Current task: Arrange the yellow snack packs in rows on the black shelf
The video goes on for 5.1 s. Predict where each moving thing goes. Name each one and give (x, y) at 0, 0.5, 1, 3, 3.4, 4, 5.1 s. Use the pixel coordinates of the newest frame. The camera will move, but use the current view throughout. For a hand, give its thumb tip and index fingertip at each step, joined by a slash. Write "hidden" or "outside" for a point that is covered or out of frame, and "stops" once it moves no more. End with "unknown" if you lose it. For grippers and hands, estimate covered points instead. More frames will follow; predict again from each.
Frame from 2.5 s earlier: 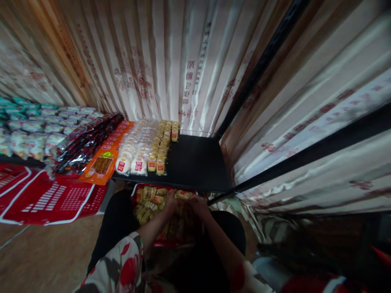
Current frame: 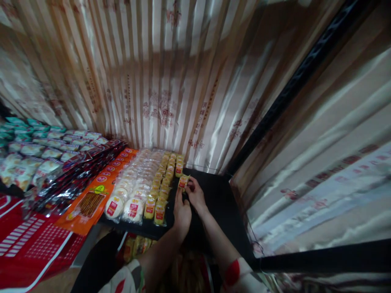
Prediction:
yellow snack pack: (183, 182) (178, 173) stops
yellow snack pack: hidden hidden hidden hidden (174, 264) (176, 270) (180, 182)
right hand: (186, 186)/(187, 178) (181, 177)/(183, 168) (182, 178)/(182, 170) (180, 263)/(177, 252) (180, 264)/(174, 258) (182, 271)/(181, 251) (182, 188)/(181, 183)

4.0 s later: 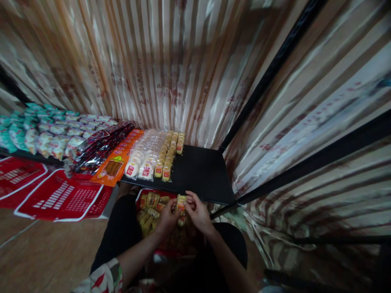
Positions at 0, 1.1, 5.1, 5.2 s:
yellow snack pack: (181, 204) (183, 155) (180, 151) (180, 151)
left hand: (180, 210)/(181, 201) (187, 165)/(184, 159) (180, 209)/(180, 210) (179, 206)/(179, 209)
right hand: (185, 203)/(184, 194) (184, 157)/(184, 154) (191, 197)/(188, 207) (189, 197)/(188, 206)

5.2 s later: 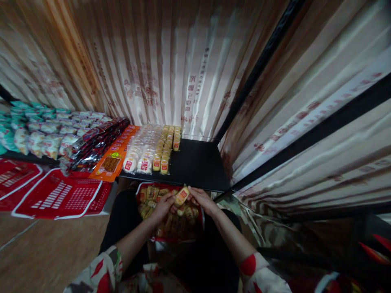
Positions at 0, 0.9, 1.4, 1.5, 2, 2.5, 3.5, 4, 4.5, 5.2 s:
yellow snack pack: (181, 196) (183, 179) (180, 153) (179, 152) (178, 149) stops
left hand: (179, 195)/(178, 199) (184, 165)/(184, 166) (182, 163)/(180, 158) (182, 160)/(178, 156) (180, 154)/(177, 152) (179, 154)/(177, 151) (183, 196)/(188, 197) (186, 220)/(187, 219) (184, 217)/(185, 213) (176, 191)/(175, 190)
right hand: (188, 186)/(187, 195) (186, 180)/(183, 177) (181, 155)/(182, 154) (180, 153)/(181, 152) (180, 150)/(180, 147) (180, 152)/(181, 146) (188, 194)/(184, 194) (189, 212)/(184, 208) (187, 211)/(184, 214) (183, 210)/(179, 194)

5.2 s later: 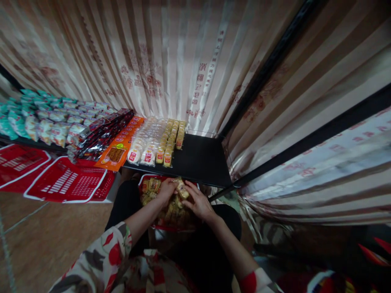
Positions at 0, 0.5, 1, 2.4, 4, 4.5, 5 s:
yellow snack pack: (182, 190) (193, 180) (194, 171) (179, 146) stops
yellow snack pack: hidden hidden hidden hidden hidden (182, 196) (186, 180)
left hand: (179, 183)/(178, 182) (184, 173)/(186, 174) (191, 171)/(186, 174) (182, 154)/(179, 150) unknown
right hand: (184, 201)/(182, 186) (196, 185)/(194, 180) (200, 169)/(198, 169) (181, 148)/(181, 142) (186, 198)/(184, 193) unknown

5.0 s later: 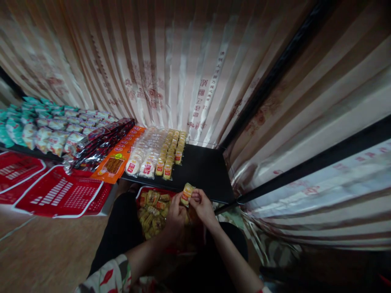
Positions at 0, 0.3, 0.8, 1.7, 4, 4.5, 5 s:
yellow snack pack: (186, 195) (185, 172) (180, 161) stops
left hand: (182, 208)/(184, 194) (183, 189)/(184, 176) (182, 173)/(181, 167) (181, 170)/(179, 163) stops
right hand: (189, 198)/(192, 194) (187, 176)/(189, 173) (182, 164)/(183, 161) (180, 162)/(181, 158) unknown

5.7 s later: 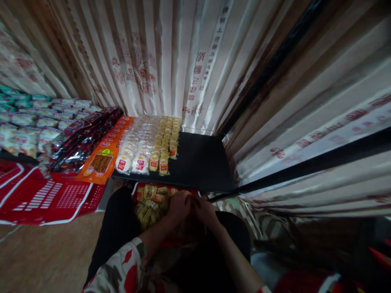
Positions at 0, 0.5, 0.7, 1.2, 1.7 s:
yellow snack pack: hidden (181, 206) (185, 205) (186, 201) (185, 184)
left hand: (187, 197)/(192, 196) (184, 218)/(184, 220) (180, 212)/(183, 206) (185, 204)/(182, 195) (183, 188)/(180, 185)
right hand: (193, 200)/(190, 202) (192, 205)/(190, 201) (192, 209)/(189, 201) (191, 202)/(186, 188) (190, 187)/(192, 182)

